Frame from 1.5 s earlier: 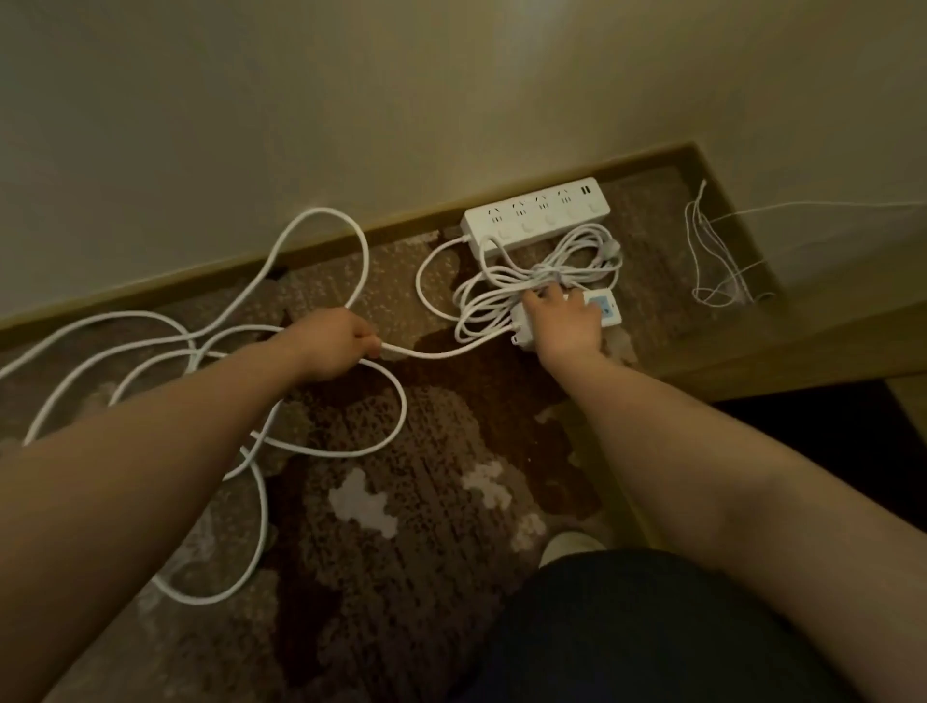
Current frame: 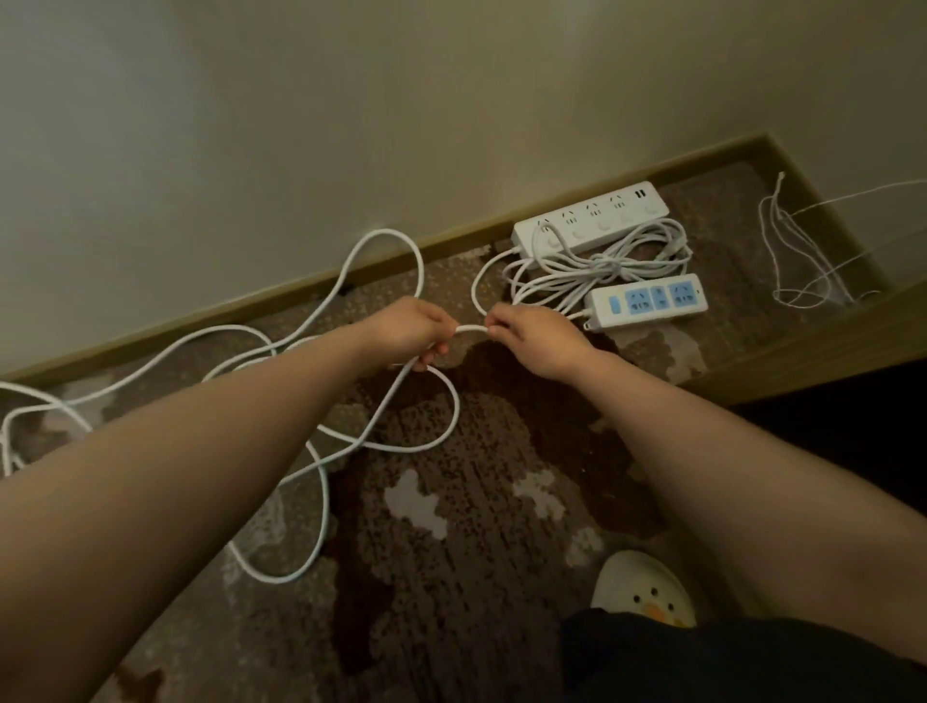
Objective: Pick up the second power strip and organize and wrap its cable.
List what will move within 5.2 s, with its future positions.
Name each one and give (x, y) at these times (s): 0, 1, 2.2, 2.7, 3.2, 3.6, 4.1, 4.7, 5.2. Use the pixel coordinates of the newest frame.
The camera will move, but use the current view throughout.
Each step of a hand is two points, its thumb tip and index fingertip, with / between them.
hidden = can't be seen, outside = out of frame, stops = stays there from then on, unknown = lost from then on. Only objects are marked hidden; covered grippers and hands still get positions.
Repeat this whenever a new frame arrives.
white power strip with blue sockets: (647, 300) (647, 300) (647, 300) (647, 300) (647, 300) (647, 300) (647, 300) (674, 309) (667, 310)
long white power strip cable with plug: (348, 428) (251, 368) (402, 315) (448, 342) (405, 366) (469, 272) (468, 238) (546, 218) (500, 234)
left hand: (453, 330)/(457, 342) (167, 245)/(184, 276) (366, 326)/(373, 342) (405, 362)/(384, 373) (310, 368)/(286, 376) (474, 264)/(455, 292) (333, 239)/(316, 262) (305, 267)/(313, 298) (429, 256)/(447, 277)
right hand: (489, 325)/(490, 330) (484, 185)/(487, 220) (556, 177)/(541, 186) (536, 181)/(523, 204) (530, 181)/(523, 202) (461, 218)/(459, 242) (511, 193)/(508, 220) (550, 162)/(550, 212) (494, 197)/(481, 248)

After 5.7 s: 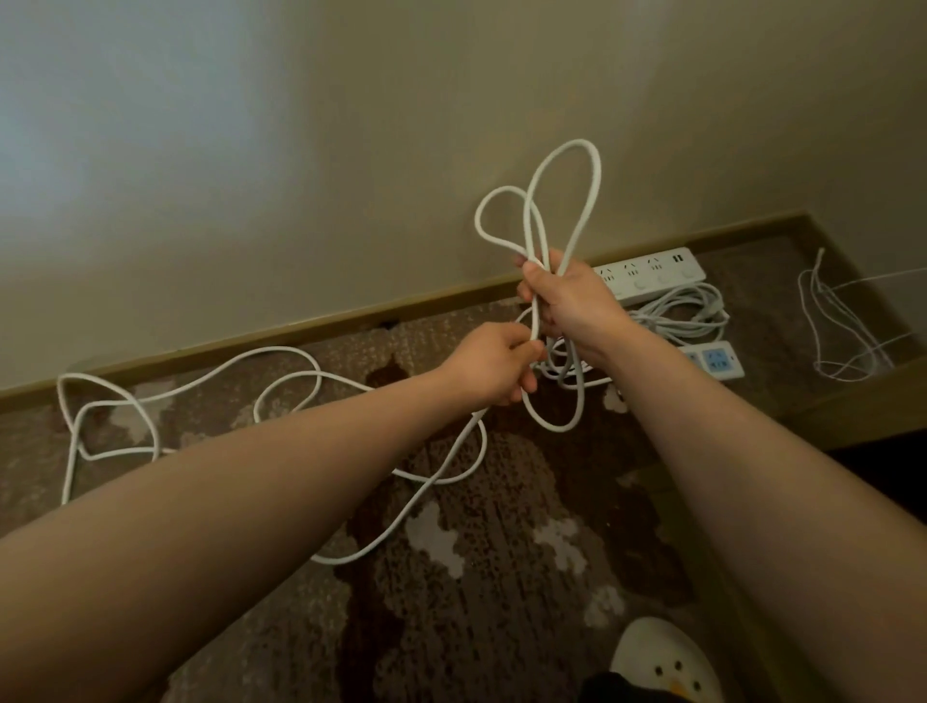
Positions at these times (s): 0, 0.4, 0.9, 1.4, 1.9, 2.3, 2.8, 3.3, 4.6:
white power strip with blue sockets: (707, 361) (707, 361) (644, 376) (647, 378) (708, 357) stops
long white power strip cable with plug: (547, 283) (560, 286) (609, 283) (588, 278) (542, 299) (523, 312) (542, 317) (560, 322) (569, 290)
left hand: (536, 340)/(541, 360) (545, 388)/(545, 412) (391, 389)/(389, 411) (396, 402)/(400, 406) (452, 395)/(432, 395) (498, 307)/(490, 321) (403, 258)/(373, 274) (335, 274)/(343, 296) (541, 324)/(542, 324)
right hand: (527, 262)/(517, 282) (532, 256)/(536, 266) (596, 249)/(594, 256) (557, 253)/(551, 253) (508, 291)/(511, 294) (492, 291)/(495, 321) (495, 313)/(506, 329) (529, 269)/(536, 323) (532, 265)/(538, 293)

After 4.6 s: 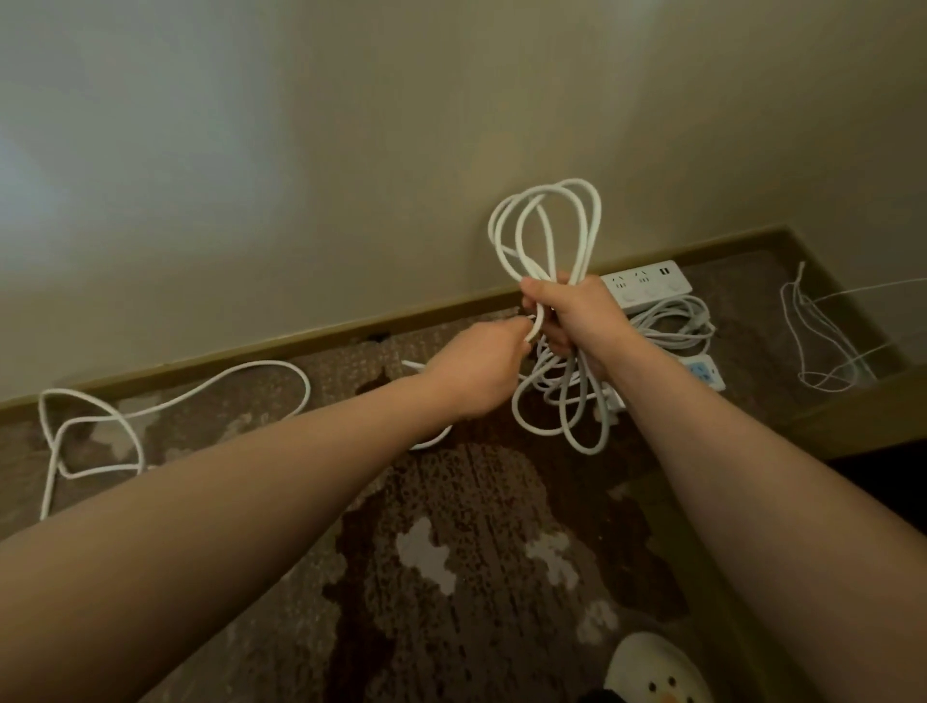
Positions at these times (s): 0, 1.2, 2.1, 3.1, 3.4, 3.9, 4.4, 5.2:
white power strip with blue sockets: (694, 373) (632, 390) (681, 378) (681, 378) (616, 393) (610, 395) (681, 380) (681, 380)
long white power strip cable with plug: (558, 304) (620, 296) (510, 333) (529, 339) (544, 323) (563, 312) (527, 328) (542, 309)
left hand: (530, 338)/(532, 338) (334, 384)/(325, 404) (516, 336)/(508, 345) (346, 267)/(348, 294) (316, 306)/(316, 330) (309, 359)/(314, 387) (485, 327)/(493, 354) (547, 409)/(547, 438)
right hand: (521, 280)/(528, 308) (605, 243)/(616, 275) (478, 318)/(488, 342) (479, 327)/(514, 359) (505, 303)/(531, 336) (525, 282)/(546, 315) (499, 285)/(506, 330) (512, 270)/(513, 313)

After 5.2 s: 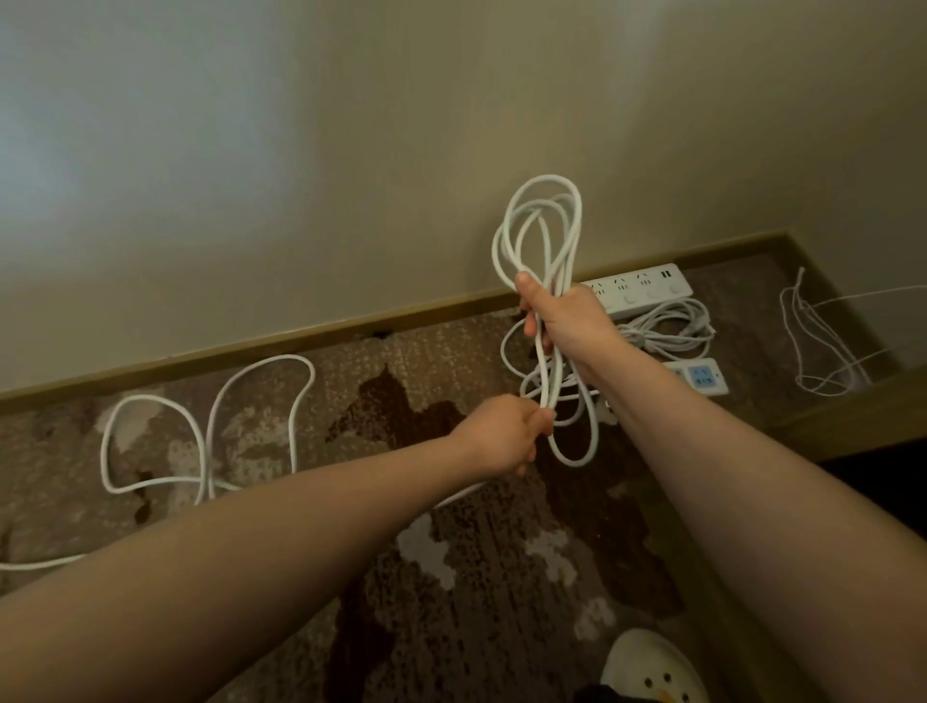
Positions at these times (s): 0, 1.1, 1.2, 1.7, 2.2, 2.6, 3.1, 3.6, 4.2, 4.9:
white power strip with blue sockets: (692, 377) (692, 377) (692, 377) (614, 395) (688, 377) stops
long white power strip cable with plug: (547, 309) (565, 308) (541, 311) (558, 310) (519, 357) (535, 363) (525, 352) (516, 337) (518, 337) (533, 322)
left hand: (551, 407)/(551, 436) (371, 411)/(365, 425) (401, 428)/(393, 438) (343, 427)/(335, 435) (490, 361)/(477, 361) (499, 337)/(454, 331) (466, 340)/(478, 251) (450, 314)/(436, 323) (451, 289)/(422, 287) (424, 281)/(417, 275)
right hand: (519, 270)/(518, 312) (528, 285)/(539, 299) (496, 307)/(509, 308) (514, 302)/(536, 310) (467, 323)/(507, 372) (479, 324)/(503, 366) (503, 383)/(512, 378) (519, 354)/(517, 337) (495, 343)/(504, 317) (515, 317)/(520, 320)

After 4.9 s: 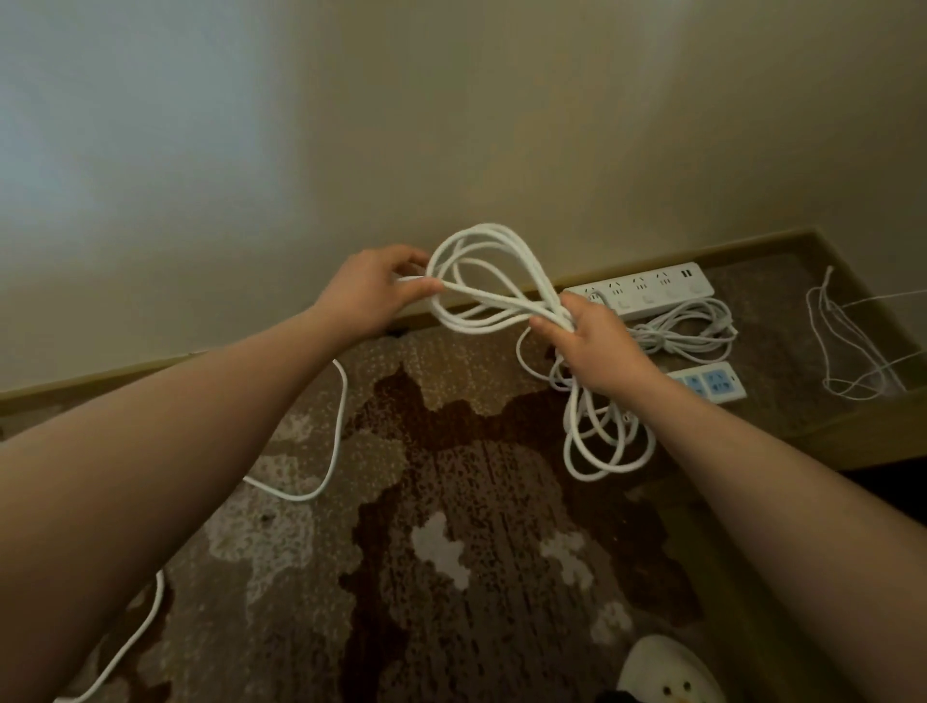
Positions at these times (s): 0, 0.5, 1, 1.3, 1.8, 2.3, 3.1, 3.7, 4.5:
long white power strip cable with plug: (550, 322) (560, 318) (583, 310) (569, 317) (571, 315) (567, 299) (596, 295) (564, 314) (543, 348)
left hand: (440, 280)/(433, 274) (373, 288)/(375, 331) (488, 347)/(511, 358) (520, 325)/(541, 346) (534, 343)/(548, 367) (541, 345)/(544, 387) (414, 416)/(408, 447) (461, 450)/(450, 449) (528, 347)/(498, 349)
right hand: (531, 316)/(537, 319) (534, 306)/(547, 318) (558, 287)/(571, 309) (537, 309)/(541, 317) (537, 313)/(542, 324) (540, 294)/(545, 316) (573, 280)/(572, 265) (533, 312)/(533, 304) (509, 327)/(512, 345)

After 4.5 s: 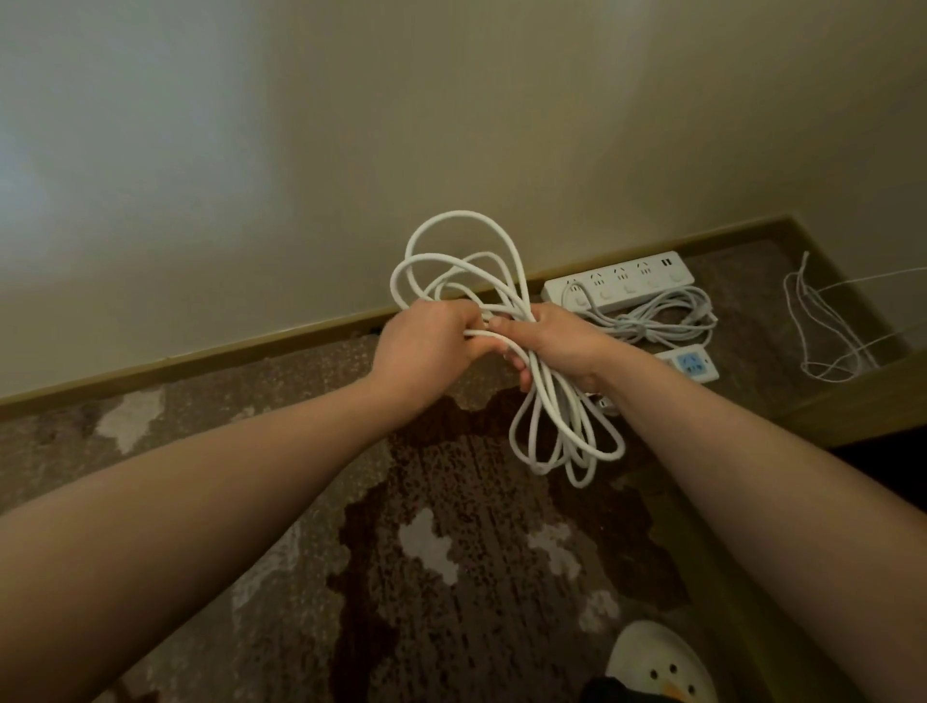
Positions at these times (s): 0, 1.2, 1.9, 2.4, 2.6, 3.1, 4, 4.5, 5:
white power strip with blue sockets: (681, 365) (681, 365) (681, 365) (681, 365) (681, 365) (681, 365) (611, 388) (672, 366) (672, 366)
long white power strip cable with plug: (521, 341) (564, 319) (523, 325) (534, 311) (558, 299) (569, 292) (571, 291) (541, 314) (502, 354)
left hand: (506, 340)/(477, 343) (334, 323)/(346, 343) (496, 323)/(498, 352) (520, 359)/(512, 390) (485, 372)/(484, 389) (459, 372)/(461, 411) (413, 433)/(399, 445) (425, 442)/(412, 448) (498, 343)/(479, 360)
right hand: (488, 321)/(491, 339) (546, 282)/(544, 316) (501, 285)/(504, 333) (500, 299)/(512, 321) (537, 274)/(538, 295) (548, 272)/(554, 290) (548, 282)/(559, 275) (516, 315)/(519, 299) (474, 353)/(477, 359)

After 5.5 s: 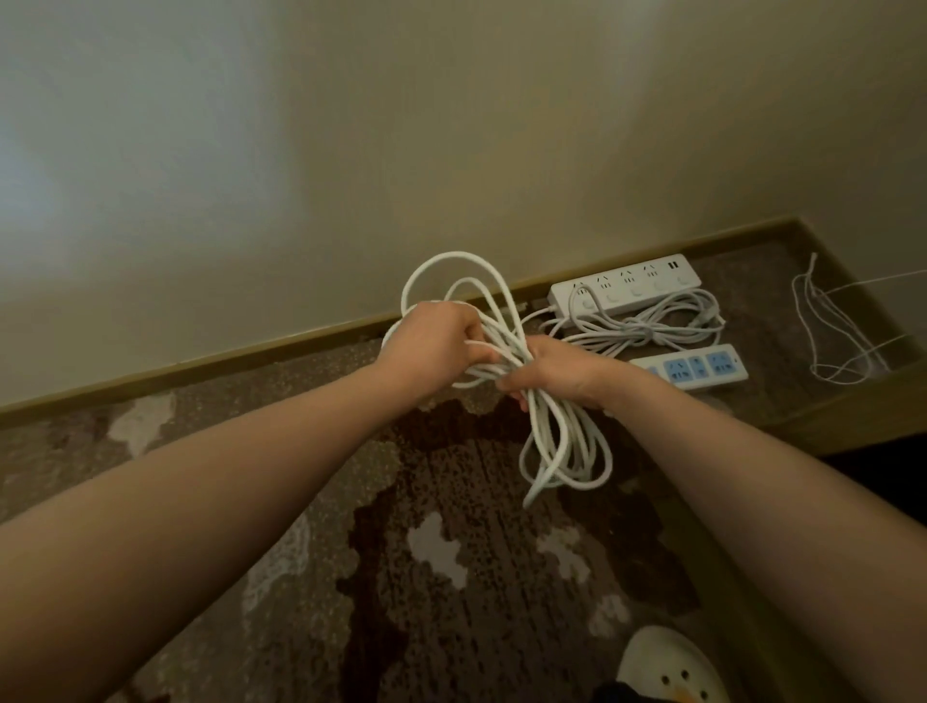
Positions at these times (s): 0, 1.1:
long white power strip cable with plug: (519, 362) (493, 362)
left hand: (495, 352)/(473, 347) (465, 383)/(443, 365)
right hand: (501, 387)/(504, 383) (516, 373)/(499, 342)

